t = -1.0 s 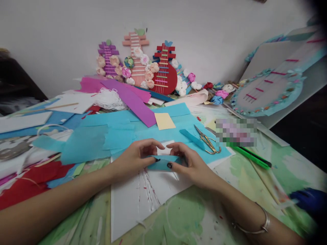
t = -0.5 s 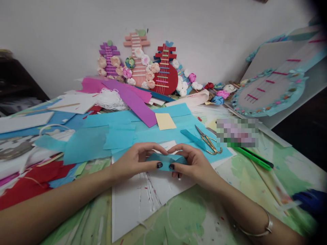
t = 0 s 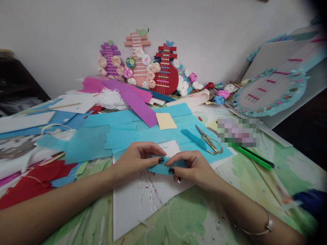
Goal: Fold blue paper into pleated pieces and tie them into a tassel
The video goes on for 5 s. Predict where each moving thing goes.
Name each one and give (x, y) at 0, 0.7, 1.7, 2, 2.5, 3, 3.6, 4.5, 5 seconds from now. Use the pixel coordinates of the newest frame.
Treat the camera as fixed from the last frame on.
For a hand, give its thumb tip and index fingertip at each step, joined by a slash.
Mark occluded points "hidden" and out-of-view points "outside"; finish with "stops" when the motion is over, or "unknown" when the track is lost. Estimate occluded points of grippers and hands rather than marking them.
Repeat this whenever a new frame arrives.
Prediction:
blue crepe paper piece: (167, 166) (166, 161) (168, 159) (168, 161) (167, 159) (166, 155) (165, 156) (166, 150) (169, 149)
left hand: (164, 159)/(164, 155) (165, 159)/(162, 156) (161, 160)/(164, 155) (159, 159)/(162, 153) (155, 161)/(156, 156) (155, 152)/(155, 155) (158, 148)/(154, 142) (167, 153)/(158, 151) (162, 157)/(164, 156)
right hand: (172, 171)/(167, 167) (172, 163)/(170, 157) (177, 160)/(171, 155) (181, 163)/(175, 155) (185, 167)/(181, 160) (185, 162)/(180, 160) (173, 163)/(171, 156) (171, 165)/(169, 166) (172, 162)/(170, 150)

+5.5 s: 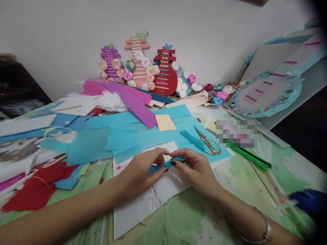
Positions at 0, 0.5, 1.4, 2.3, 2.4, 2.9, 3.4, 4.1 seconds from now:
blue crepe paper piece: (167, 165) (166, 160) (166, 163) (167, 163) (166, 163) (169, 164) (170, 159) (169, 159)
left hand: (165, 167)/(170, 157) (164, 162)/(167, 160) (162, 164)/(163, 164) (165, 162)/(167, 166) (165, 163)/(167, 167) (167, 166)/(170, 165) (164, 161)/(165, 155) (162, 161)/(165, 156)
right hand: (174, 161)/(170, 156) (176, 159)/(174, 157) (176, 161)/(174, 161) (176, 163)/(174, 158) (175, 164)/(172, 159) (178, 162)/(173, 161) (181, 157)/(178, 156) (182, 158)/(177, 157)

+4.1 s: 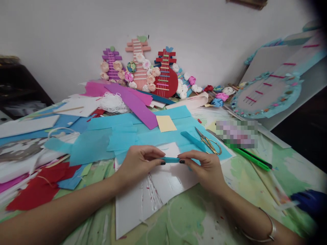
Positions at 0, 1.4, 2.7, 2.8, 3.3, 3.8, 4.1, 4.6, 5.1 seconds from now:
blue crepe paper piece: (170, 160) (169, 158) (170, 153) (168, 156) (170, 160) (170, 159) (166, 158) (166, 154) (166, 151)
left hand: (164, 162)/(166, 157) (167, 161)/(169, 159) (166, 156)/(162, 146) (168, 160)/(165, 147) (169, 159)/(170, 157) (167, 156)/(168, 156) (164, 157)/(165, 154) (164, 154)/(164, 151) (163, 151)/(163, 147)
right hand: (183, 158)/(178, 158) (179, 160)/(176, 159) (181, 158)/(178, 156) (181, 160)/(177, 157) (179, 160)/(175, 160) (179, 160)/(177, 162) (179, 163)/(175, 163) (186, 154)/(182, 153) (199, 144)/(199, 138)

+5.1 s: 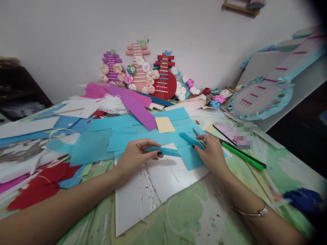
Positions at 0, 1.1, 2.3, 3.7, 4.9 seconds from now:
blue crepe paper piece: (165, 151) (189, 140) stops
blue crepe paper piece: (122, 140) hidden (166, 162) (164, 168) (164, 169)
right hand: (196, 145)/(196, 139) (195, 143)/(195, 141) (179, 171)/(174, 175) (172, 176)/(169, 170) (168, 178)/(167, 180)

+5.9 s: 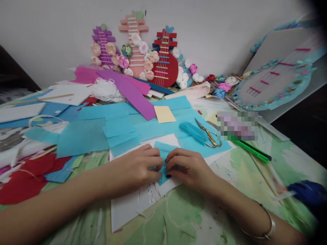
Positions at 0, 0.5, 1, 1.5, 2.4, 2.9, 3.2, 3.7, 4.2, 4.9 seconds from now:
blue crepe paper piece: (164, 161) (164, 161) (164, 159) (166, 159) (163, 154) (163, 155) stops
left hand: (159, 175)/(155, 180) (159, 176)/(158, 185) (160, 179)/(163, 185) (159, 179)/(161, 184) (160, 170)/(167, 172) (162, 177)/(168, 177) (158, 164)/(167, 158) (155, 158)/(163, 156) (156, 158)/(160, 164) (155, 160)/(156, 159)
right hand: (168, 170)/(168, 174) (169, 170)/(169, 176) (170, 171)/(169, 175) (179, 168)/(174, 168) (181, 163)/(170, 166) (181, 164)/(170, 168) (181, 167)/(170, 171) (177, 173)/(171, 176) (176, 177)/(170, 180) (175, 179)/(169, 182)

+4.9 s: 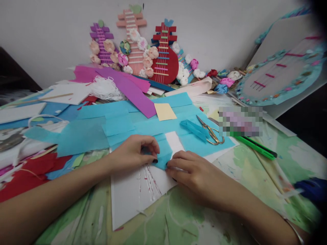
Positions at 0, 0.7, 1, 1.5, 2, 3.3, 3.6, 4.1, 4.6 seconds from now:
left hand: (155, 158)/(157, 157) (155, 160)/(157, 157) (154, 160)/(157, 157) (155, 159)/(157, 157) (155, 157)/(156, 159) (157, 159)/(159, 164) (157, 160)/(159, 164) (160, 162)/(154, 159) (150, 154)/(146, 154)
right hand: (175, 177)/(170, 181) (176, 178)/(170, 180) (176, 177)/(168, 176) (174, 178)/(165, 176) (173, 179)/(165, 176) (175, 179)/(165, 178) stops

